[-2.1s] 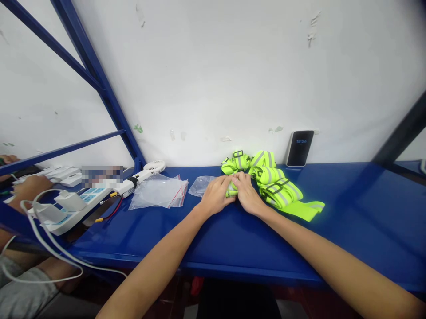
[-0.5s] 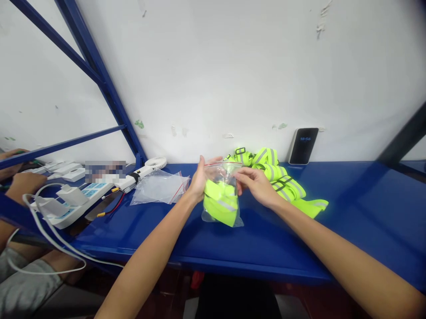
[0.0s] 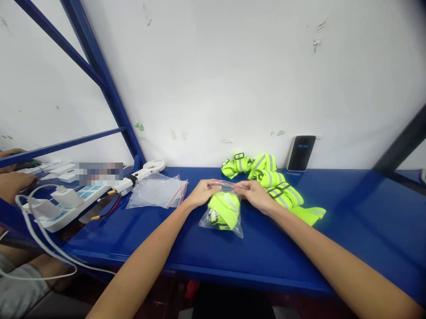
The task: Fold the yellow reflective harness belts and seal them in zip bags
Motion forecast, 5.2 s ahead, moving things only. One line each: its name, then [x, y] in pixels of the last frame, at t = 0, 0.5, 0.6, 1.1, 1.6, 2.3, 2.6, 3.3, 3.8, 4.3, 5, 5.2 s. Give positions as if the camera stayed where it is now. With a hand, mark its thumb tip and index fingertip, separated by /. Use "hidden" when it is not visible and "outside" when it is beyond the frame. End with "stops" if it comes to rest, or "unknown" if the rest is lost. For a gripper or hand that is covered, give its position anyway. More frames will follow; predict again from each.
clear zip bag: [222, 210] [222, 215] [223, 217] [223, 217] [224, 220] stops
yellow reflective harness belt: [223, 211] [224, 215] [225, 218] [225, 218] stops

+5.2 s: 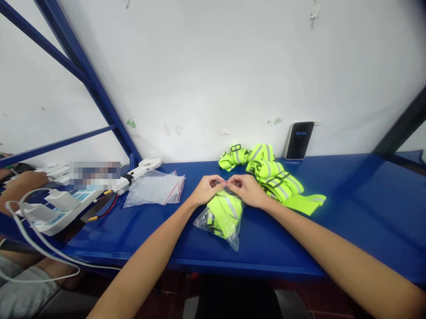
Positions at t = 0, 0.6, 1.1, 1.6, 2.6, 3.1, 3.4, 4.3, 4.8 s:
left hand: [228, 185]/[226, 186] [226, 187]/[225, 187] [221, 185]/[218, 187] [225, 187]/[224, 187] [223, 188]/[221, 189] [227, 189]/[225, 191] [225, 188]/[223, 190] [217, 178]/[209, 183] [216, 178]/[217, 183]
right hand: [228, 186]/[227, 189] [226, 188]/[226, 192] [228, 186]/[229, 188] [227, 189]/[227, 189] [227, 188]/[227, 190] [227, 189]/[226, 191] [229, 187]/[231, 192] [232, 181]/[246, 185] [233, 171]/[244, 179]

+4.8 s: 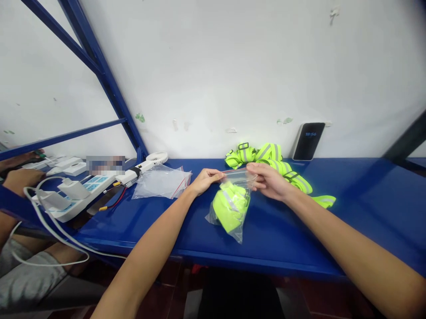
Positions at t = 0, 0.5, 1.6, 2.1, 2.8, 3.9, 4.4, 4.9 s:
clear zip bag: [230, 205] [203, 157] [184, 159] stops
yellow reflective harness belt: [231, 206] [201, 160] [181, 159] stops
yellow reflective harness belt: [240, 156] [240, 156] [229, 158] [222, 167] [226, 183] [231, 184] [237, 192] [222, 211]
right hand: [244, 167]/[255, 176] [218, 119]/[225, 130] [235, 160]/[232, 152] [227, 174]/[228, 162] [240, 189]/[232, 167] [246, 169]/[244, 174] [249, 166]/[247, 159] [241, 182]/[239, 172]

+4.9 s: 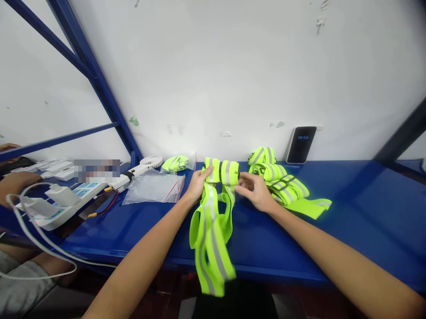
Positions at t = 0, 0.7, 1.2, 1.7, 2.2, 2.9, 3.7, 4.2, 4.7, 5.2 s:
yellow reflective harness belt: [214, 217] [217, 227] [222, 237] [230, 238] [236, 240] stops
left hand: [212, 166]/[214, 180] [205, 165]/[214, 162] [225, 179]/[223, 168] [222, 172]/[230, 175] [226, 176]/[227, 173] [227, 179]/[228, 174] [228, 181]/[229, 176] [230, 183]/[230, 177] [231, 180]/[232, 175] [232, 184]/[230, 175]
right hand: [233, 187]/[232, 177] [234, 178]/[230, 175] [243, 168]/[232, 174] [236, 179]/[229, 174] [234, 178]/[233, 187] [232, 182]/[233, 172] [232, 185]/[232, 173] [231, 182]/[235, 169] [235, 182]/[242, 163] [234, 179]/[242, 164]

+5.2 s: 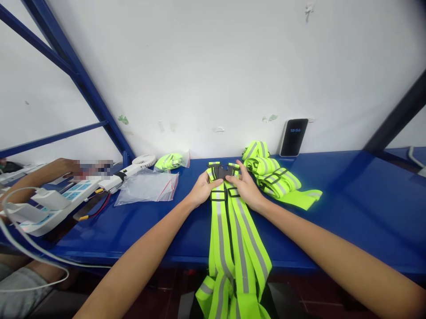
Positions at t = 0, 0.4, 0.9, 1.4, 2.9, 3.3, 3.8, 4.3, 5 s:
yellow reflective harness belt: [232, 235] [230, 233] [229, 234] [226, 236] [223, 231] [220, 230] [219, 231] [209, 226] [215, 213]
left hand: [225, 179]/[223, 171] [224, 179]/[211, 169] [222, 178]/[216, 169] [221, 177]/[215, 169] [219, 174]/[217, 167] [221, 179]/[218, 171] [219, 175]/[215, 167] stops
right hand: [227, 175]/[235, 159] [226, 174]/[231, 163] [227, 174]/[231, 166] [225, 183]/[229, 163] [231, 186]/[225, 166] [227, 185]/[228, 164] [225, 182]/[227, 161] [227, 178]/[225, 166] [224, 183]/[228, 169]

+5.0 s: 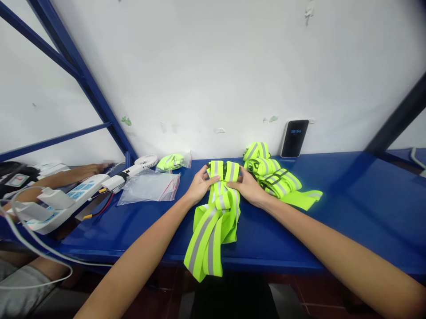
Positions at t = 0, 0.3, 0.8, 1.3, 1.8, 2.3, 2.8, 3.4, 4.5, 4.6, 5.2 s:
yellow reflective harness belt: [216, 213] [216, 213] [216, 213] [213, 210] [215, 208] [213, 209] [209, 206] [212, 198] [218, 189] stops
right hand: [225, 183]/[228, 169] [224, 184]/[229, 169] [228, 183]/[232, 162] [226, 183]/[228, 166] [227, 185]/[228, 165] [226, 185]/[236, 155] [228, 173]/[225, 164] [229, 177]/[227, 171] [223, 181]/[224, 177] [224, 179]/[224, 176] [223, 182]/[230, 164]

